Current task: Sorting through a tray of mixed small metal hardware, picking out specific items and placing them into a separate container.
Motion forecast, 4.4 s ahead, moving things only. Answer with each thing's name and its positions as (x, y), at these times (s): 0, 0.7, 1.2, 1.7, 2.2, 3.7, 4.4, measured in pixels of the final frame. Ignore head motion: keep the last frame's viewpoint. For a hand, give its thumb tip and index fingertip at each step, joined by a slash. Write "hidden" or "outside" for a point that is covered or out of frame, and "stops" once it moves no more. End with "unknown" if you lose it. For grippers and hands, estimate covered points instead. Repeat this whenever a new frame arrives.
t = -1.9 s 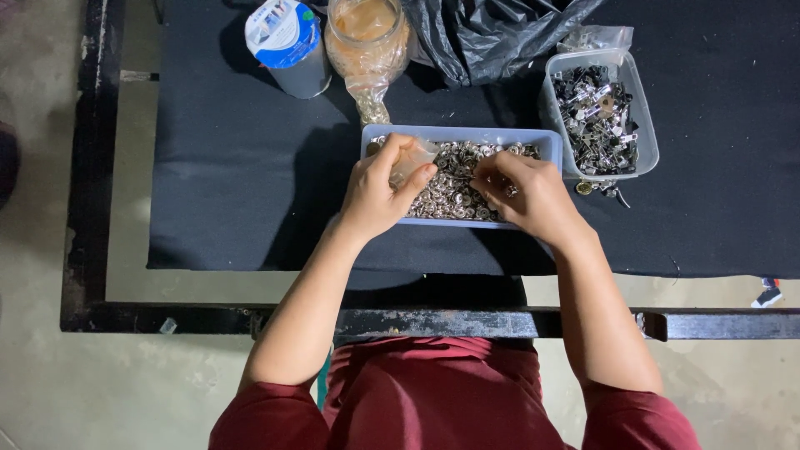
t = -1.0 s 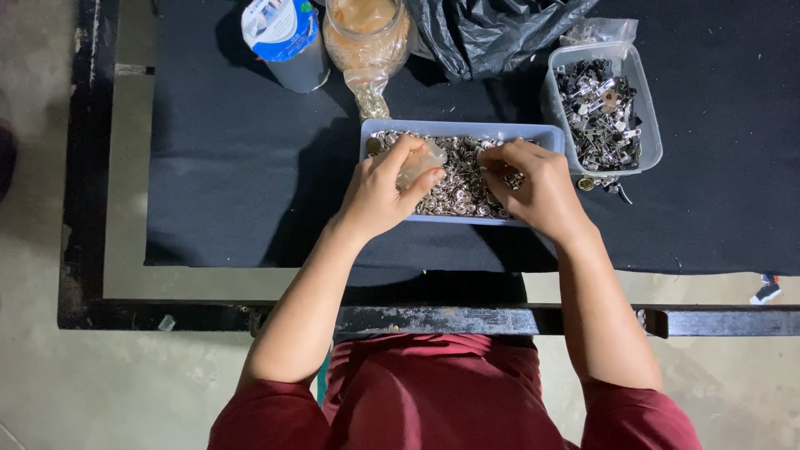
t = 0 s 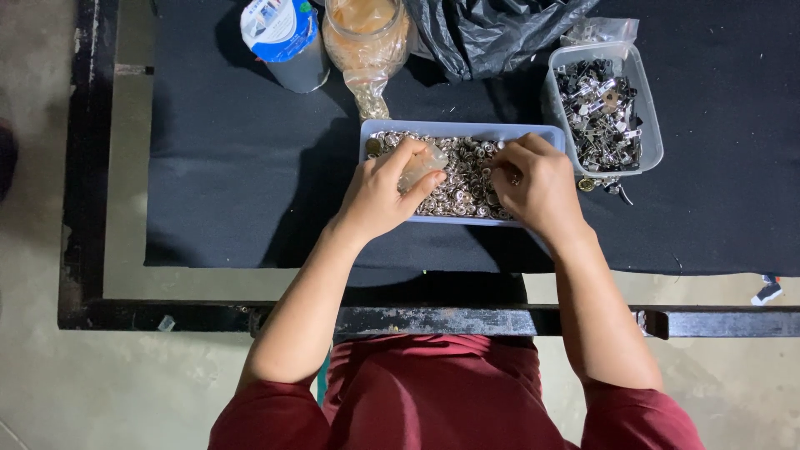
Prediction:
right hand: (495, 169)/(492, 166) (491, 173)/(482, 165) (489, 173)/(484, 165) (485, 180)/(480, 167) (479, 179)/(477, 168) (479, 179)/(482, 158) (487, 170)/(481, 164)

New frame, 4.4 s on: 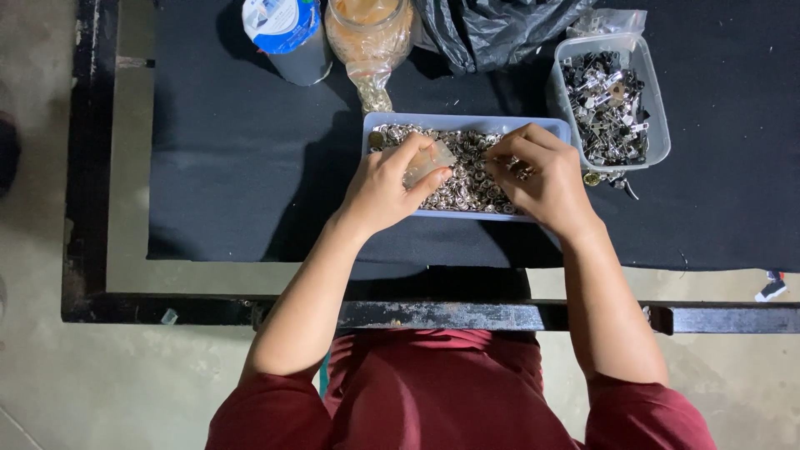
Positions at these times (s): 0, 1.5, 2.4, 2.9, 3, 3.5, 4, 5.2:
right hand: (490, 164)/(485, 158) (480, 171)/(474, 165) (488, 169)/(478, 161) (481, 181)/(476, 169) (480, 175)/(472, 164) (475, 177)/(474, 160) (477, 181)/(480, 158) (474, 183)/(482, 157)

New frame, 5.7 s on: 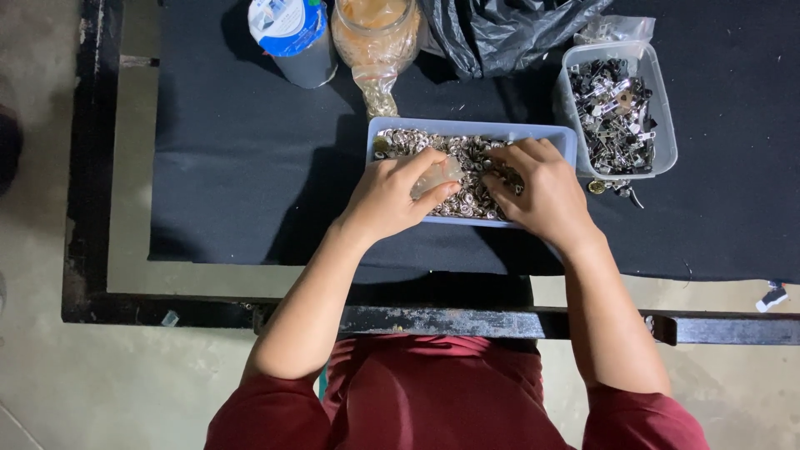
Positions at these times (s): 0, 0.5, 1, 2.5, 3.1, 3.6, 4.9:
left hand: (452, 188)/(444, 170) (452, 188)/(445, 171) (454, 186)/(452, 171) (458, 193)/(459, 175) stops

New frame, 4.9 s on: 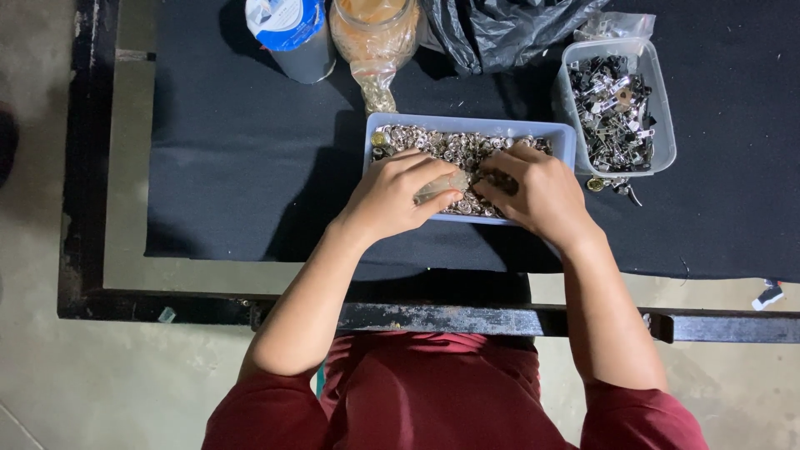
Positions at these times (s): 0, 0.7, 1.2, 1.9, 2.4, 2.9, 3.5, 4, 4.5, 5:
right hand: (481, 190)/(485, 168) (476, 190)/(480, 159) (490, 167)/(484, 159) (487, 167)/(491, 158) (477, 177)/(476, 179) (474, 185)/(473, 186) (471, 188)/(470, 191) (479, 177)/(486, 151) (476, 186)/(475, 169) (474, 188)/(471, 164)

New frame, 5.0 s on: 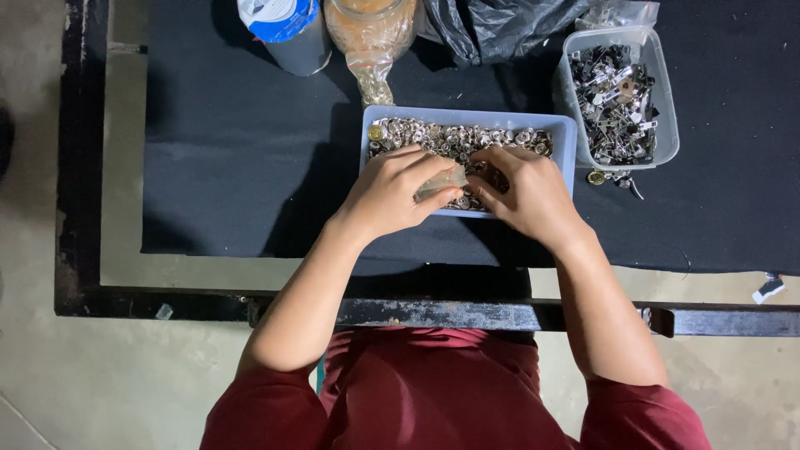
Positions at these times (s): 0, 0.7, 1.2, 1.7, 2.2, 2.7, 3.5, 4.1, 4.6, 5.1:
right hand: (472, 182)/(469, 158) (473, 171)/(468, 161) (473, 181)/(469, 163) (484, 170)/(472, 158) (479, 169)/(473, 162) (473, 178)/(473, 157) (478, 171)/(475, 159) (475, 179)/(471, 165) stops

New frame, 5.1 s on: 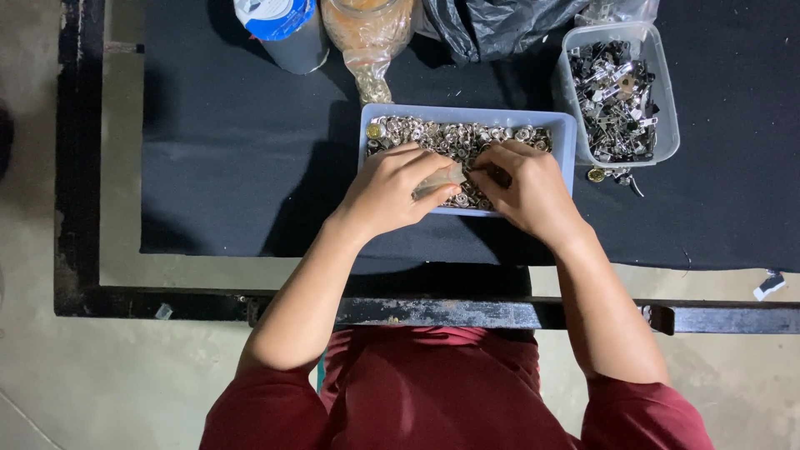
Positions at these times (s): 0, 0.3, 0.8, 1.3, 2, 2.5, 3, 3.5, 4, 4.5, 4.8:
small clear plastic bag: (440, 177) (439, 178) (439, 179) (440, 177) (440, 178) (439, 174) (441, 171) (482, 175) (559, 154) (553, 142) (535, 151)
left hand: (457, 188)/(455, 168) (456, 188)/(454, 168) (455, 188)/(455, 167) (456, 185)/(457, 162) (455, 189)/(455, 165) (455, 182)/(456, 163) (455, 176)/(447, 166) (460, 172)/(466, 151) (473, 191)/(467, 155) (492, 191)/(489, 187) (461, 175)/(475, 156)
right hand: (474, 176)/(473, 165) (478, 168)/(475, 150) (484, 161)/(479, 151) (471, 184)/(470, 171) (471, 185)/(470, 169) (468, 185)/(471, 158) (470, 177)/(464, 169) (472, 177)/(480, 179) (545, 148)/(541, 148) (540, 134)/(534, 134) (511, 163)/(513, 146)

